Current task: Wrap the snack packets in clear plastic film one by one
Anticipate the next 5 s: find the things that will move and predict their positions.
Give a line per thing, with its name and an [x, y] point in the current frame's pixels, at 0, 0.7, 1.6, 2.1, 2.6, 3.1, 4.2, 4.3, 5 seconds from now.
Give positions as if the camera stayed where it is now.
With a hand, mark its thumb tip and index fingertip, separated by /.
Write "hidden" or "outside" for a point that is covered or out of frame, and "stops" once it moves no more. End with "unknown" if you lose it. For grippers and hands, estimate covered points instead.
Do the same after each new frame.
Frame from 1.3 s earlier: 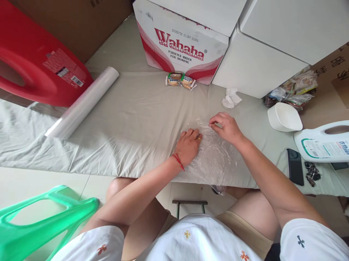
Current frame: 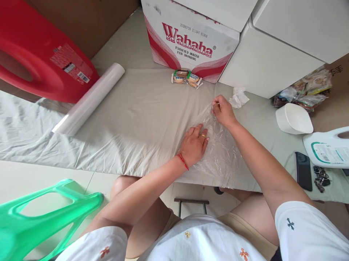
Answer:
clear plastic film sheet: [217, 148] [214, 140] [213, 143] [214, 142] [209, 143] [208, 143] [205, 143] [204, 143] [204, 147]
white and blue biscuit packet: [195, 80] [195, 80] [195, 80] [195, 80] [195, 80] [195, 80] [195, 82] [199, 84] [206, 137]
left hand: [207, 138]/[206, 130] [210, 141]/[209, 126] [204, 135]/[197, 122] [203, 134]/[195, 122] [195, 128]/[192, 120] [194, 132]/[192, 121] [193, 134]/[191, 124] [192, 134]/[191, 124] [190, 133]/[189, 123]
right hand: [212, 101]/[212, 105] [210, 98]/[214, 102] [232, 112]/[235, 114] [240, 122]/[243, 124] [212, 187]/[207, 171] [233, 180]/[226, 174] [192, 91]/[198, 84] [196, 91]/[199, 88] [204, 143]/[206, 131]

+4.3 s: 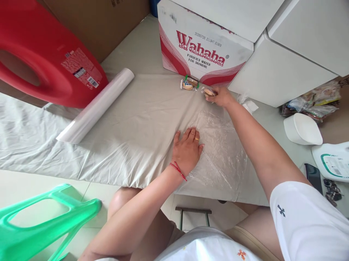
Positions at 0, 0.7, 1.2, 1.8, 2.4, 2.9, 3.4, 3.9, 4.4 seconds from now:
clear plastic film sheet: [214, 152] [213, 157] [213, 157] [213, 157] [213, 157] [214, 163] [213, 162] [213, 164] [213, 160]
white and blue biscuit packet: [208, 91] [217, 147] [220, 146] [218, 146] [217, 150] stops
left hand: [202, 143]/[199, 131] [200, 142]/[197, 131] [200, 143]/[197, 131] [200, 144]/[197, 132] [197, 145]/[196, 131] [192, 150]/[197, 144] [201, 139]/[200, 116] [193, 139]/[195, 123] [200, 132]/[193, 107]
right hand: [205, 98]/[207, 95] [213, 153]/[215, 139] [216, 152]/[220, 141] [215, 153]/[217, 142] [227, 182]/[228, 170] [236, 195]/[231, 196] [242, 150]/[253, 134] [246, 154]/[242, 154] [241, 162]/[236, 160]

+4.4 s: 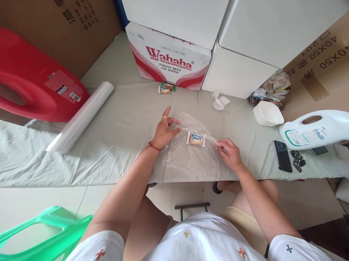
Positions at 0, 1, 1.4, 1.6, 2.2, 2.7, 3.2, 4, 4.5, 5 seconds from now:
clear plastic film sheet: [194, 149] [193, 156] [195, 152] [195, 148] [194, 141] [193, 141] [195, 141] [191, 139] stops
white and blue biscuit packet: [196, 139] [196, 139] [196, 139] [196, 139] [195, 141] [193, 141] [195, 141] [197, 146] [198, 148] [196, 146]
left hand: [180, 128]/[171, 107] [177, 144]/[184, 144] [179, 150]/[190, 153] [177, 152]/[188, 150] [182, 145]/[182, 146] [173, 137]/[172, 137] [184, 141]/[192, 137] [190, 148]/[197, 151] [196, 151]/[200, 152] [191, 146]/[192, 148]
right hand: [218, 147]/[214, 145] [216, 174]/[213, 172] [220, 166]/[217, 167] [220, 146]/[218, 148] [213, 130]/[215, 135] [215, 137]/[215, 138] [212, 143]/[215, 146] [199, 136]/[201, 134] [202, 130]/[199, 130] [197, 140]/[197, 139]

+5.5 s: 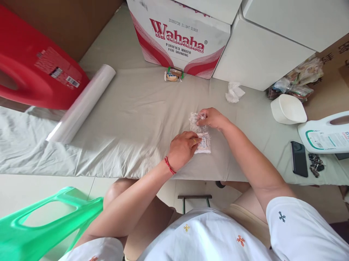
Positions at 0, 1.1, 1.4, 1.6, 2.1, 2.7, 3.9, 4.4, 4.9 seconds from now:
clear plastic film sheet: [202, 136] [204, 140] [203, 144] [202, 143] [206, 140] [213, 137] [214, 144] [213, 142] [216, 140]
white and blue biscuit packet: [202, 144] [204, 141] [203, 144] [202, 143] [206, 139] [213, 137] [214, 144] [213, 142] [216, 140]
left hand: [196, 143]/[202, 141] [197, 141]/[193, 147] [197, 141]/[194, 147] [197, 142]/[193, 147] [212, 149]/[205, 146] [210, 147]/[211, 143] [214, 155]/[215, 133] [213, 155]/[213, 131] [218, 153]/[215, 137]
right hand: [194, 123]/[197, 118] [201, 163]/[196, 148] [208, 152]/[209, 148] [202, 145]/[207, 140] [213, 144]/[215, 139] [220, 144]/[221, 142] [213, 156]/[214, 137] [224, 144]/[219, 139] [226, 139]/[221, 142]

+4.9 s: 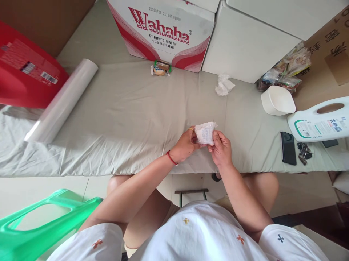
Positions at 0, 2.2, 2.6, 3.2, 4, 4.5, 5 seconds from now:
film-wrapped red and dark snack packet: hidden hidden hidden [301, 77] [201, 131] [197, 135] [199, 134]
left hand: [207, 146]/[204, 130] [205, 140]/[203, 142] [203, 140]/[203, 143] [206, 139]/[205, 144] [205, 131]/[201, 125] [192, 120]/[190, 129] [197, 123]/[193, 135]
right hand: [214, 131]/[210, 135] [296, 90]/[302, 82] unknown

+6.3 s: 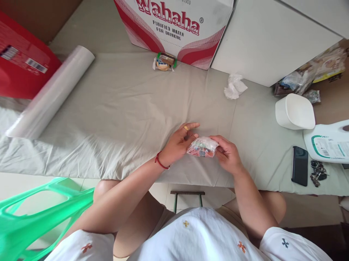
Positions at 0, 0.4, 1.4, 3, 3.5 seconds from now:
film-wrapped red and dark snack packet: [202, 147] [204, 132] hidden hidden hidden
white plastic tub: [294, 112] [294, 112] [295, 112] [300, 107] [288, 104]
left hand: [199, 132]/[201, 133] [210, 144]/[205, 146] [205, 151]/[201, 158] stops
right hand: [210, 146]/[206, 142] [210, 140]/[208, 145] [319, 98]/[314, 102] [288, 120]/[291, 124] [274, 113]/[278, 113]

